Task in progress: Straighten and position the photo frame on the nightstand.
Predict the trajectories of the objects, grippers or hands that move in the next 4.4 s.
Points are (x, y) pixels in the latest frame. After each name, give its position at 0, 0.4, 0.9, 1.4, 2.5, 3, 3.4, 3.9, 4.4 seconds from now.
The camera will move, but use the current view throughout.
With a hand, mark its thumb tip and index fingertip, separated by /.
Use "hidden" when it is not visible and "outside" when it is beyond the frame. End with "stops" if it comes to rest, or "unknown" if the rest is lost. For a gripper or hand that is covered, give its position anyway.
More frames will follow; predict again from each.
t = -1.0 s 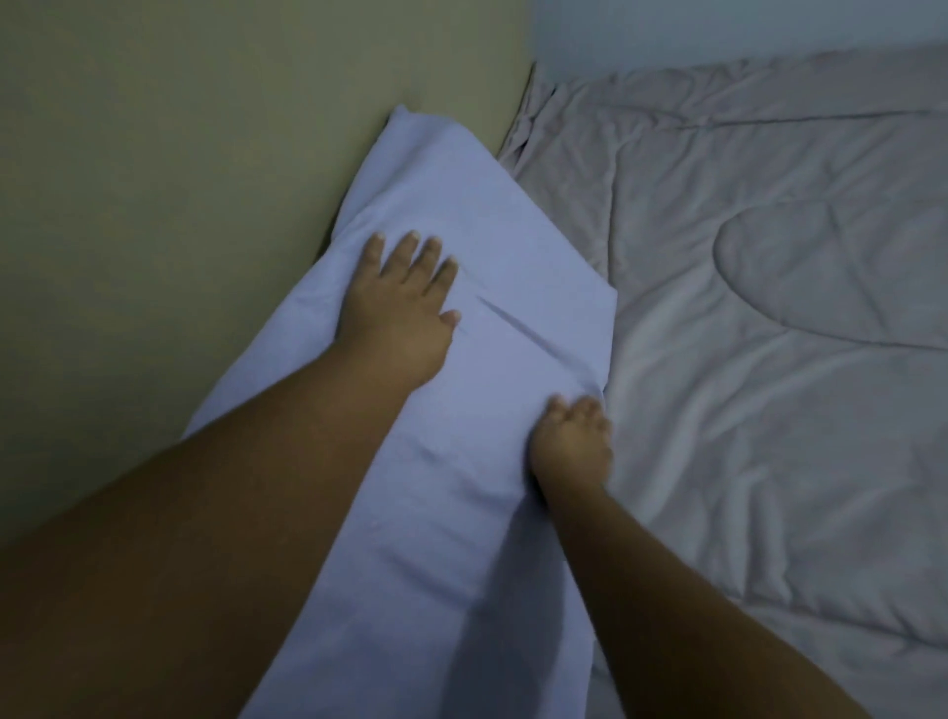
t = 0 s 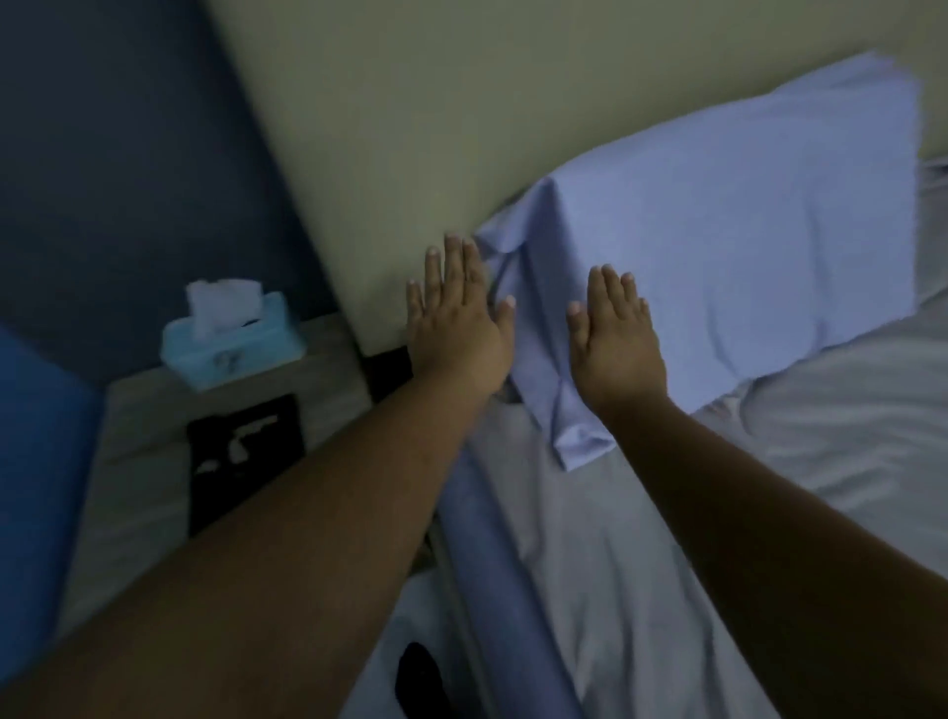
black-backed photo frame: (244, 467) (244, 467) (244, 467) (239, 462) (165, 441) (158, 435) (160, 417) (138, 398) (114, 390)
left hand: (504, 295)/(462, 238) (163, 385)/(93, 362) (167, 446)/(132, 445) (207, 473)/(179, 472) (130, 408)/(134, 397) (159, 382)/(167, 377) (153, 362)/(147, 350) (102, 409)/(87, 400) (98, 415)/(90, 394)
right hand: (573, 305)/(597, 283) (248, 374)/(277, 341) (215, 413)/(235, 387) (258, 442)/(267, 408) (200, 428)/(211, 410) (198, 415)/(186, 409) (213, 408)/(205, 396) (225, 433)/(221, 396) (192, 397)/(178, 379)

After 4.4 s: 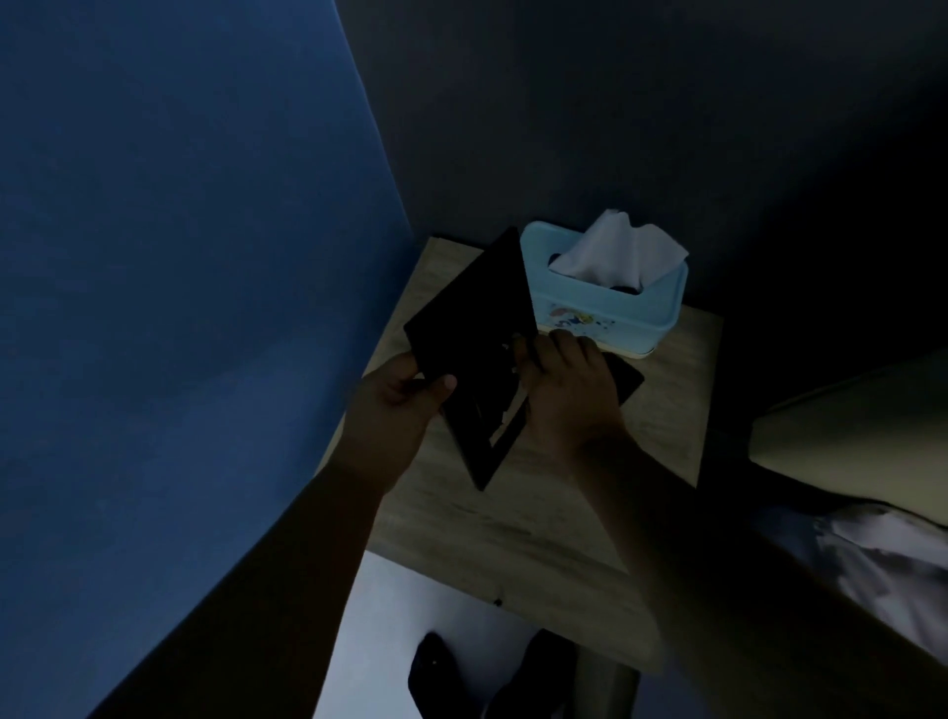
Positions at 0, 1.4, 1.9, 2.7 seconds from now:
black-backed photo frame: (478, 356) (551, 388) (563, 404) (552, 412)
left hand: (450, 380)/(458, 353) (478, 367)/(459, 309) (481, 362)/(494, 360) (459, 374)/(477, 371)
right hand: (532, 383)/(526, 340) (589, 451)/(584, 423) (601, 448)/(613, 450) (598, 433)/(606, 405)

